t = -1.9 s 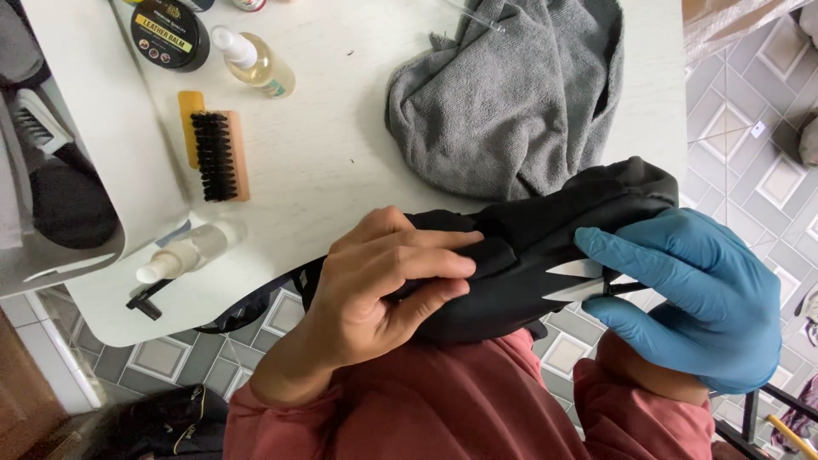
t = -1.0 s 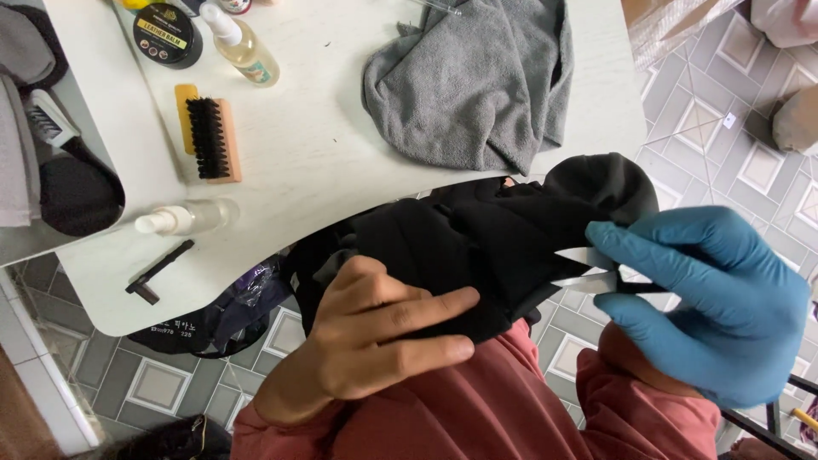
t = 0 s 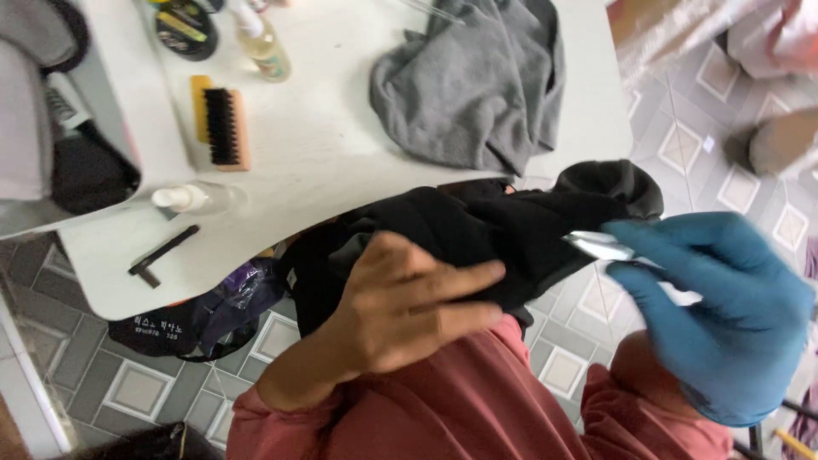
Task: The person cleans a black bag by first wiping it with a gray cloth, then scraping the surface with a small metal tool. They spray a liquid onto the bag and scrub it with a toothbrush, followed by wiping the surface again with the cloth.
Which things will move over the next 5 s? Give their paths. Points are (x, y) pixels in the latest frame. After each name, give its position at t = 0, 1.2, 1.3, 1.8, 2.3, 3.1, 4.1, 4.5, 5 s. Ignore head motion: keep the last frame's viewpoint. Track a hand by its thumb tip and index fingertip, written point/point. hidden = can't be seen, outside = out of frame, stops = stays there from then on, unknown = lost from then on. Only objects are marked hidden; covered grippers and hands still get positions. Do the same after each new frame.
black backpack: (473, 243) (440, 156) (441, 158) (436, 171) (456, 156) (448, 139) (455, 168) (447, 163) (447, 163)
black-handled metal thread snips: (607, 248) (520, 53) (519, 50) (543, 58) (176, 320) (149, 231) stops
left hand: (469, 317)/(500, 306) (394, 18)/(399, 20) (395, 21)/(397, 24) (392, 27)/(397, 30) (388, 24)/(394, 33) (383, 23)/(391, 31) (399, 22)/outside (476, 143)/(461, 78) (473, 174)/(453, 111)
right hand: (612, 255)/(623, 225) (524, 71)/(536, 33) (525, 72)/(536, 33) (551, 76)/(548, 81) (213, 326)/(164, 321) (145, 301)/(94, 295) (470, 140)/(499, 80) (468, 139)/(496, 80) (467, 142)/(494, 84)

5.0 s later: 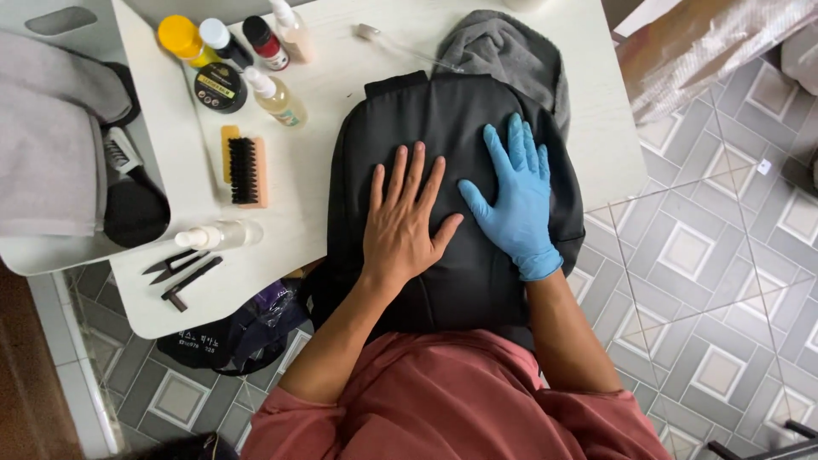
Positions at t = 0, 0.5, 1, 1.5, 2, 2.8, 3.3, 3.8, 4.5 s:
left hand: (464, 216)/(443, 157) (464, 216)/(444, 159) (488, 297)/(477, 238) (427, 272)/(434, 250) (437, 251)/(427, 207) (437, 248)/(430, 204) (437, 247)/(430, 205) (436, 246)/(429, 205) (234, 227)/(190, 233)
right hand: (462, 183)/(486, 129) (535, 156)/(537, 124) (537, 156)/(539, 125) (537, 161)/(532, 129) (537, 162)/(532, 130) (537, 156)/(538, 125) (535, 155)/(538, 125) (535, 154)/(536, 123) (537, 159)/(531, 127)

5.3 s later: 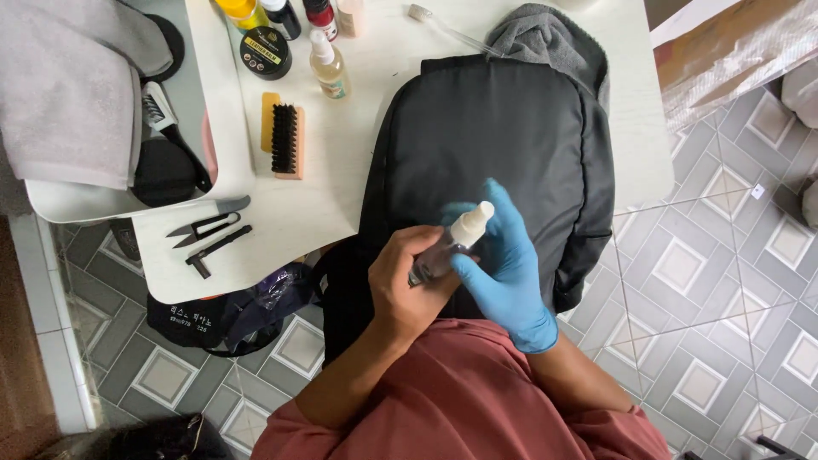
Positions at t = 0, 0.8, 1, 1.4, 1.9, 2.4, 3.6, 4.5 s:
clear spray bottle with white nozzle: (450, 245) (494, 261) (559, 214) (538, 216) (574, 151) (514, 161) (280, 219) (273, 199)
left hand: (470, 252)/(441, 232) (505, 328)/(485, 268) (427, 284)/(424, 226) (343, 229)/(346, 199) (350, 217)/(354, 195) (360, 185)/(369, 166) (305, 221)/(269, 203) (377, 231)/(362, 212)
right hand: (452, 256)/(494, 181) (494, 257)/(538, 185) (534, 224)/(575, 169) (518, 232)/(526, 186) (560, 172)/(575, 119) (493, 189)/(493, 136) (335, 151)/(311, 123) outside

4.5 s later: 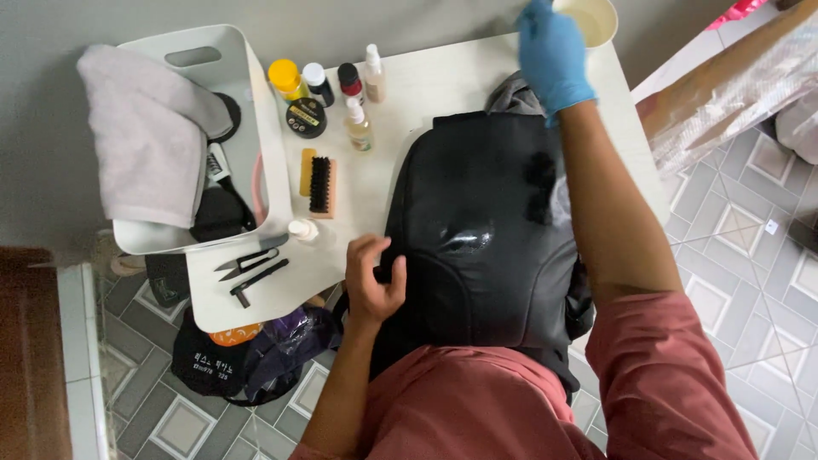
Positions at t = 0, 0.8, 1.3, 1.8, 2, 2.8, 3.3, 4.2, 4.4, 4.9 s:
clear toothbrush: hidden (648, 9) (564, 133) (526, 197) (499, 232) (505, 185) (483, 202) (453, 211) (461, 165) (477, 143)
left hand: (399, 258)/(387, 241) (409, 214)/(399, 196) (413, 221)/(405, 212) (410, 218)/(405, 212) (411, 219)/(407, 213) (410, 221)/(405, 213) (399, 225)/(402, 212) (394, 224)/(390, 220) stops
right hand: (529, 18)/(528, 19) (665, 27)/(649, 6) (592, 141)/(588, 155) (551, 209)/(542, 195) (517, 237)/(507, 226) (525, 197)/(518, 187) (508, 207)/(495, 197) (475, 217)/(460, 206) (477, 179)/(469, 167) (489, 156)/(483, 145)

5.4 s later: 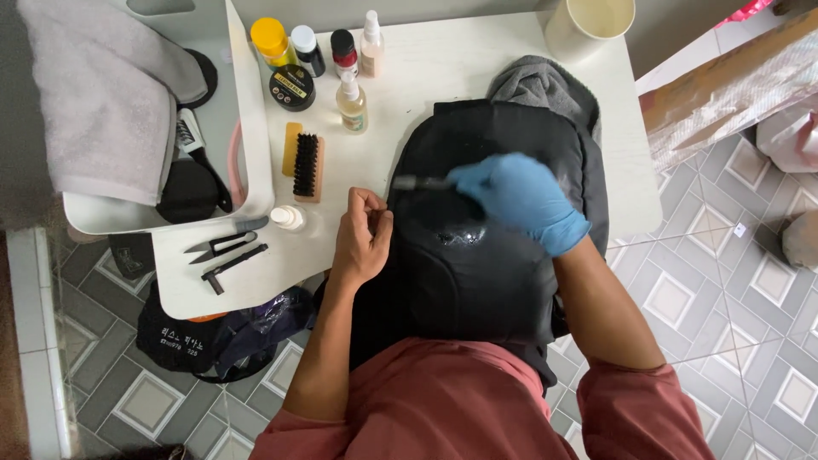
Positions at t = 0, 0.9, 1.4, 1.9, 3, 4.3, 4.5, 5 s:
clear toothbrush: (441, 184) (497, 135) (475, 142) (444, 180) (529, 173) (520, 218) (582, 183) (523, 249)
right hand: (456, 183)/(448, 176) (505, 145)/(502, 144) (491, 150)/(487, 140) (461, 196)/(453, 183) (543, 190)/(539, 175) (527, 234)/(519, 218) (592, 206)/(593, 186) (539, 259)/(526, 240)

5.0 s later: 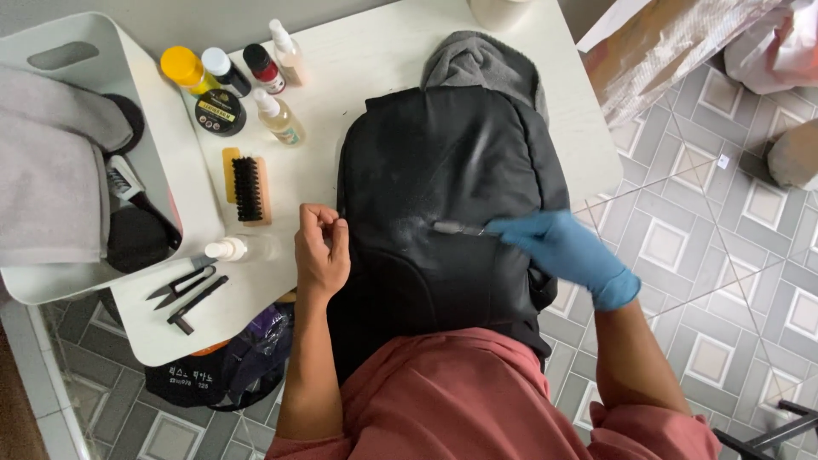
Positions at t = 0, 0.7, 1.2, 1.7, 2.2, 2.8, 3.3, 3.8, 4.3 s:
clear toothbrush: (481, 231) (565, 16) outside outside (465, 198) (447, 178) (459, 138) (477, 113) (471, 200)
right hand: (498, 239)/(483, 222) (590, 40)/(587, 11) outside (594, 20)/(580, 1) (488, 206)/(472, 194) (467, 187)/(452, 168) (469, 156)/(462, 139) (488, 132)/(484, 112) (496, 222)/(484, 204)

